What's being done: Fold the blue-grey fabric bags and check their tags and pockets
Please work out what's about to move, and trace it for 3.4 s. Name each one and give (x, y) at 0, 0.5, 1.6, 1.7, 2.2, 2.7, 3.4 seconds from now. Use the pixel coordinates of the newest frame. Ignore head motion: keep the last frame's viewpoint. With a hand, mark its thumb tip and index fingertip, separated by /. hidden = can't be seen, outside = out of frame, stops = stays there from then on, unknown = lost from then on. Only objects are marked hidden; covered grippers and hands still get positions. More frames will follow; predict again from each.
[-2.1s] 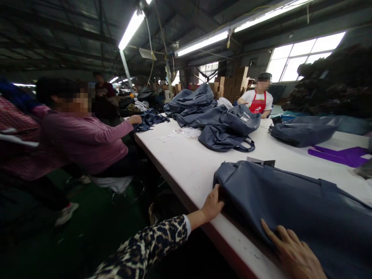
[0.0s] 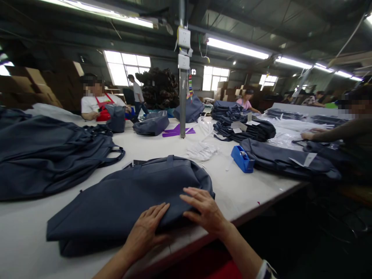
blue-grey fabric duffel bag with tags: (137, 201) (144, 199) (135, 200) (137, 199) (144, 197) stops
left hand: (163, 226)/(169, 205) (190, 211)/(197, 196) (189, 216)/(195, 201) (189, 217)/(196, 203) (199, 212)/(201, 194) (196, 214)/(204, 196) (203, 220)/(207, 198)
right hand: (190, 208)/(186, 196) (213, 183)/(211, 189) (213, 185)/(215, 192) (216, 186)/(217, 191) (213, 199)/(209, 181) (214, 198)/(210, 189) (212, 188)/(214, 193)

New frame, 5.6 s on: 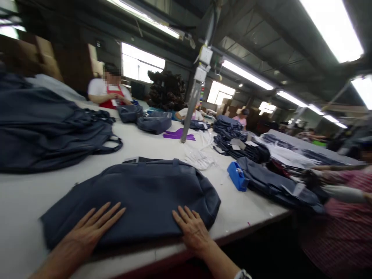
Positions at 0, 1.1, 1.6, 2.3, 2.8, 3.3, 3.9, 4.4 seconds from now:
blue-grey fabric duffel bag with tags: (137, 201) (146, 193) (141, 195) (158, 199) (161, 199) (151, 211) (164, 189) (170, 188)
left hand: (95, 228)/(126, 209) (90, 230)/(74, 222) (72, 229)/(76, 225) (68, 218)/(70, 200) (136, 230)/(141, 205) (128, 232)/(135, 214) (207, 203)/(211, 193) (214, 241)/(222, 204)

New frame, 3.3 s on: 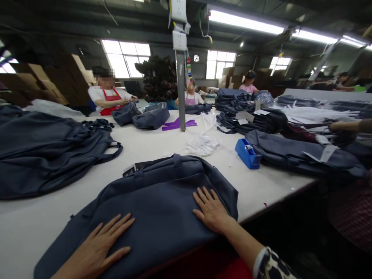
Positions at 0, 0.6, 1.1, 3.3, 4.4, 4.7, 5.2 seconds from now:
blue-grey fabric duffel bag with tags: (151, 213) (161, 188) (168, 185) (175, 181) (162, 188) (156, 193) (158, 194)
left hand: (131, 238)/(136, 218) (211, 193)/(215, 181) (224, 233)/(228, 193) (218, 206)/(221, 208) (211, 207)/(217, 199) (212, 207)/(218, 198) (221, 236)/(230, 202)
right hand: (193, 208)/(193, 192) (196, 211)/(195, 201) (233, 193)/(228, 188) (233, 186)/(231, 197) (212, 193)/(212, 191) (222, 187)/(220, 189) (234, 192)/(236, 196)

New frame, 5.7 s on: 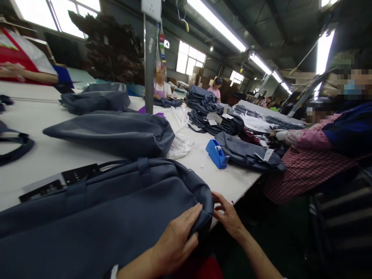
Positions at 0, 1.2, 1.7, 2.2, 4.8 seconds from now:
blue-grey fabric duffel bag with tags: (108, 221) (97, 232) (107, 249) (105, 224) (119, 216)
left hand: (193, 233)/(206, 208) (201, 267)/(216, 225) (189, 273)/(206, 250) (150, 209)/(153, 206) unknown
right hand: (210, 209)/(210, 193) (206, 202)/(205, 201) unknown

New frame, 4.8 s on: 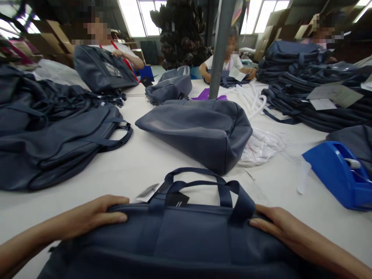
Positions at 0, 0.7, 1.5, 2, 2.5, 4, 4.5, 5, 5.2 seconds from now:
blue-grey fabric duffel bag with tags: (186, 244) (183, 257) outside outside outside (169, 272) (180, 276) (206, 268) (215, 259)
right hand: (252, 220)/(252, 221) (239, 214)/(249, 213) outside/(254, 249) outside/(278, 250) outside/(321, 276) outside outside outside outside

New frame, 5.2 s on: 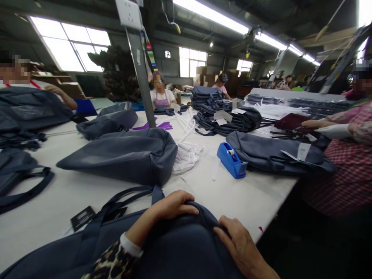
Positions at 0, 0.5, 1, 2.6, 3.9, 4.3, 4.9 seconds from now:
blue-grey fabric duffel bag with tags: (131, 252) (140, 230) (136, 235) (176, 208) hidden outside outside
left hand: (199, 213)/(187, 212) (192, 218)/(192, 219) (191, 217)/(180, 217) (184, 210)/(185, 202) unknown
right hand: (217, 227)/(218, 230) (203, 229)/(204, 231) unknown

